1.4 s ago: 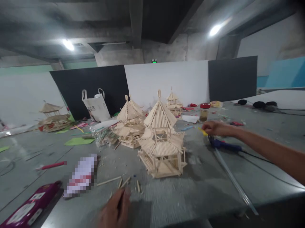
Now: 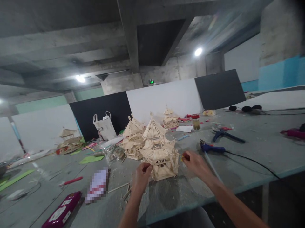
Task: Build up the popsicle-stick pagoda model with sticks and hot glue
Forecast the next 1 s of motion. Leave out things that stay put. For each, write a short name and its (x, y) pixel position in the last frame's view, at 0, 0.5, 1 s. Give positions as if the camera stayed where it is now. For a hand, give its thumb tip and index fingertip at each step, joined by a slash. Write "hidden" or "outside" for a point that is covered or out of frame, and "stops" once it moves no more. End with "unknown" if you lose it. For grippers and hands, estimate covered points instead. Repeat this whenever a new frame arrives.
left hand: (151, 165)/(151, 166) (147, 166)/(147, 169) (139, 159)/(140, 158)
right hand: (181, 157)/(183, 159) (170, 149)/(172, 153) unknown

